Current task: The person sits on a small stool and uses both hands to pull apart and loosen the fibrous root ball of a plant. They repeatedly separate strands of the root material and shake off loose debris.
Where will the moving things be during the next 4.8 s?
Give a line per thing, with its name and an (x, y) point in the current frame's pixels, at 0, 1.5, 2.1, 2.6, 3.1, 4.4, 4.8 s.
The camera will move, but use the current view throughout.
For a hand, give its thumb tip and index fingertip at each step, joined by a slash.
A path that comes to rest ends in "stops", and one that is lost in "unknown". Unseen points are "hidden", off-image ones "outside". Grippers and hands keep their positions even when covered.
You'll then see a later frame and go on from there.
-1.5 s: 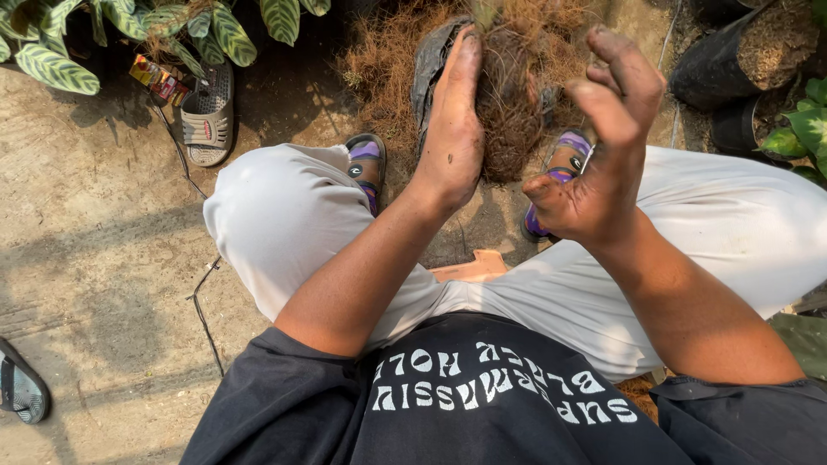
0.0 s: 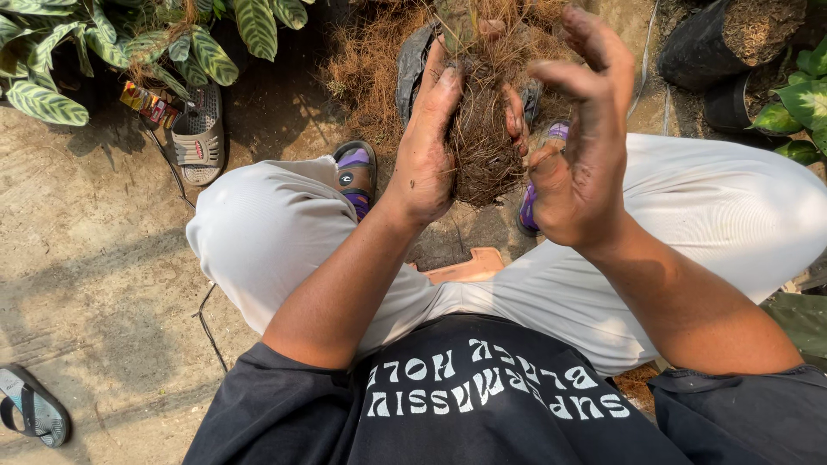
snake plant with fibrous root ball: (481, 129) (483, 124) (474, 124) (468, 125) (479, 123) (476, 146) (467, 144)
left hand: (451, 72)/(479, 33) (460, 73)/(468, 48) (455, 70)/(462, 38) (448, 71)/(453, 40) (453, 79)/(450, 44) (453, 110)/(461, 90) (445, 110)/(453, 92)
right hand: (547, 163)/(543, 69) (525, 155)/(510, 81) (517, 155)/(507, 72) (491, 167)/(495, 75) (483, 184)/(509, 72) (492, 163)/(502, 100) (491, 159)/(500, 102)

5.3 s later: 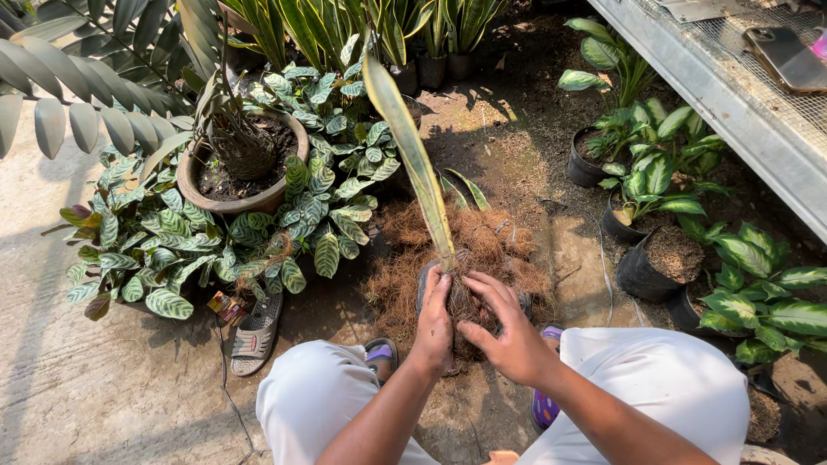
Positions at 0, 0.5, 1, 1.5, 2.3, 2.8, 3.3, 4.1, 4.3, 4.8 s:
left hand: (443, 279)/(450, 262) (443, 284)/(446, 270) (442, 284)/(450, 272) (450, 283)/(463, 278) (441, 289)/(453, 278) (447, 291)/(449, 281) (449, 289)/(455, 280) (450, 284)/(449, 274) (451, 283)/(449, 274) (458, 281)/(456, 271)
right hand: (467, 320)/(469, 279) (470, 324)/(477, 276) (475, 318)/(481, 280) (473, 324)/(484, 283) (475, 328)/(487, 280) (473, 331)/(486, 281) (471, 328)/(482, 278) (470, 326)/(476, 279) (470, 325)/(479, 277) (477, 318)/(481, 275)

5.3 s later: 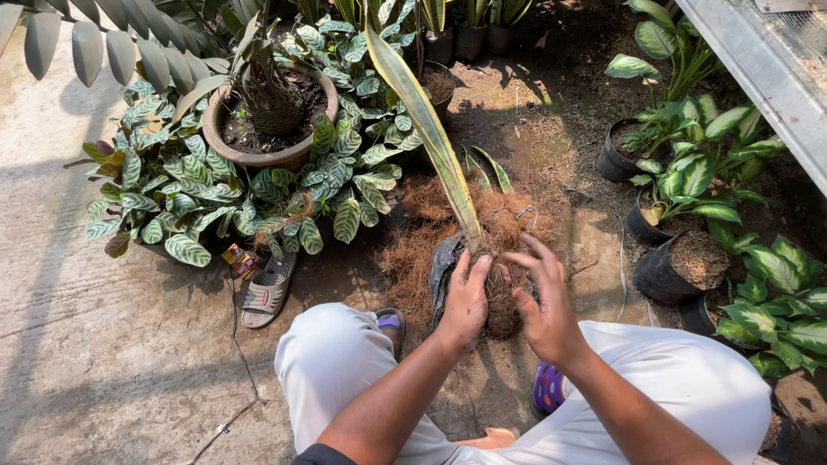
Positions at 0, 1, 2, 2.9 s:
snake plant with fibrous root ball: (499, 284) (495, 276) (492, 273) (523, 256)
left hand: (486, 258)/(480, 247) (483, 249)/(484, 239) (473, 243)/(484, 228) (516, 250)/(493, 213)
right hand: (517, 290)/(512, 254) (503, 283)/(503, 251) (493, 303)/(499, 244) (521, 288)/(548, 235)

